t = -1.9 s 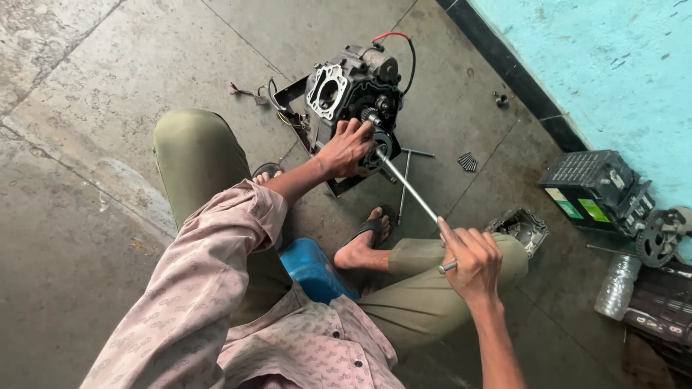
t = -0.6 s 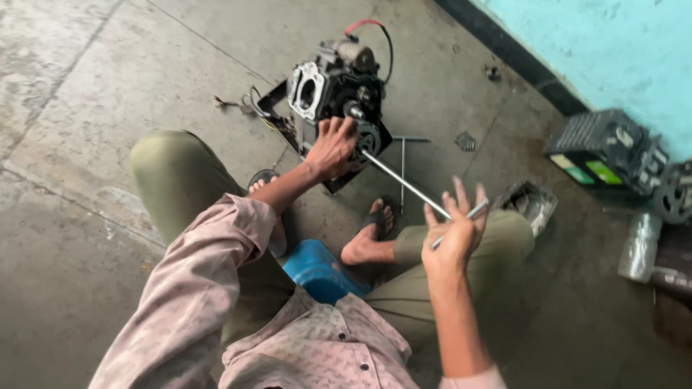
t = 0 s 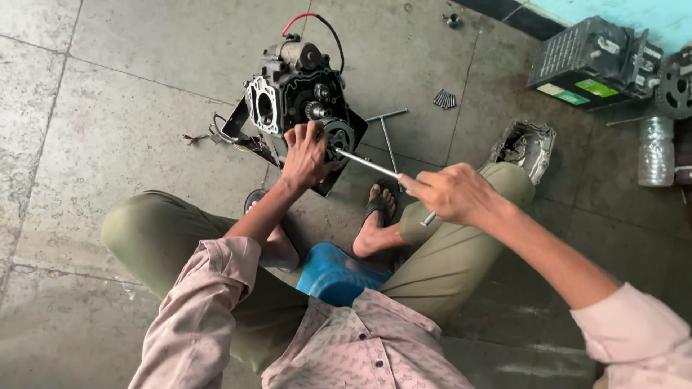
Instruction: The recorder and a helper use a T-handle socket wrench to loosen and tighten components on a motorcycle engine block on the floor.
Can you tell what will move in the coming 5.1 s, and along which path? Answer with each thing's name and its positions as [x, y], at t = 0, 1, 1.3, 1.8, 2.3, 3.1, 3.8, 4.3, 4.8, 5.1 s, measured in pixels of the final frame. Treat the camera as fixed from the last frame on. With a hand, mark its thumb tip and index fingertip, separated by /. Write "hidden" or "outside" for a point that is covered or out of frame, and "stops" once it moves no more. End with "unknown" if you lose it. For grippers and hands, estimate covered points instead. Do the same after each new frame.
long steel T-handle socket wrench: [387, 173] [392, 201] [388, 200] [382, 190] [392, 191] [375, 183] [389, 176] [380, 178] [377, 170] [373, 169]
left hand: [339, 168]/[328, 134] [337, 179]/[333, 141] [339, 178]/[334, 142] [343, 169]/[333, 136] [341, 163]/[327, 129] [332, 151]/[322, 116] [335, 154]/[325, 124] [338, 161]/[329, 129] stops
right hand: [417, 194]/[402, 175] [420, 224]/[411, 209] [422, 219]/[408, 205] [413, 213]/[394, 193] [420, 198]/[410, 195] [411, 203]/[392, 188] [414, 196]/[411, 184] [407, 196]/[404, 184] [408, 188]/[393, 174] [399, 183]/[391, 166]

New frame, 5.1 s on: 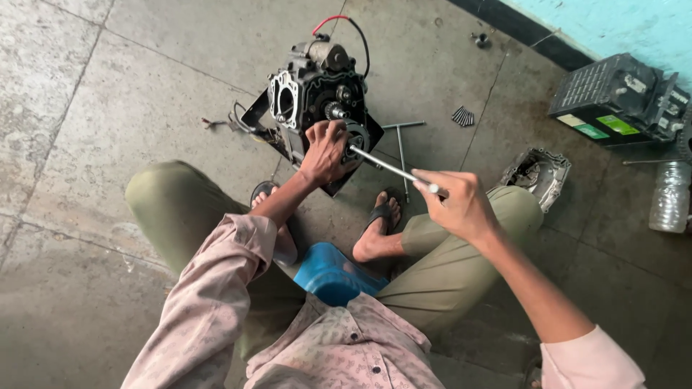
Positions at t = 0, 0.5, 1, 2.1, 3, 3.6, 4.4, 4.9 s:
long steel T-handle socket wrench: [396, 171] [409, 186] [407, 182] [410, 186] [408, 176] [395, 183] [392, 181] [405, 175]
left hand: [358, 163]/[349, 132] [356, 161]/[351, 132] [357, 160]/[350, 129] [357, 164]/[351, 131] [342, 165]/[344, 134] stops
right hand: [419, 187]/[413, 170] [445, 216]/[436, 198] [444, 207]/[430, 192] [468, 194]/[496, 163] [451, 188]/[442, 180] [438, 203]/[427, 191] [435, 196]/[417, 188] [446, 187]/[440, 177]

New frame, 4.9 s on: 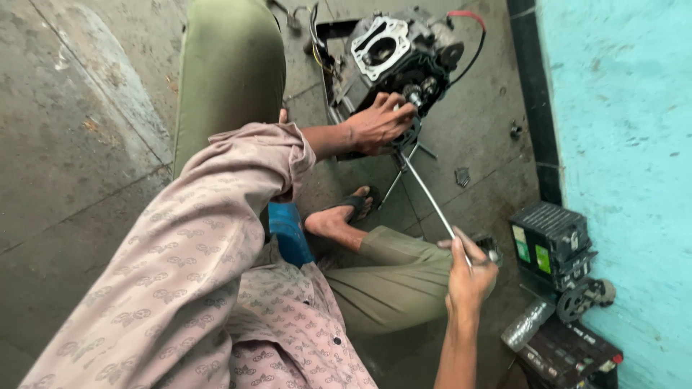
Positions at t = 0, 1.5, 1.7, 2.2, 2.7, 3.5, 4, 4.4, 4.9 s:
long steel T-handle socket wrench: [434, 203] [444, 194] [444, 198] [452, 219] [460, 202] [435, 215] [435, 214] [436, 208] [432, 214]
left hand: [384, 144]/[411, 124] [377, 146]/[404, 123] [376, 146]/[406, 125] [407, 159]/[428, 131] [407, 155]/[427, 131] [398, 154]/[420, 131] stops
right hand: [456, 243]/[456, 231] [465, 239]/[463, 222] [473, 241]/[474, 225] [498, 275]/[511, 275] [465, 255]/[468, 224] [440, 260]/[445, 239] [440, 259]/[443, 240] [443, 255]/[444, 232] [438, 264]/[441, 240]

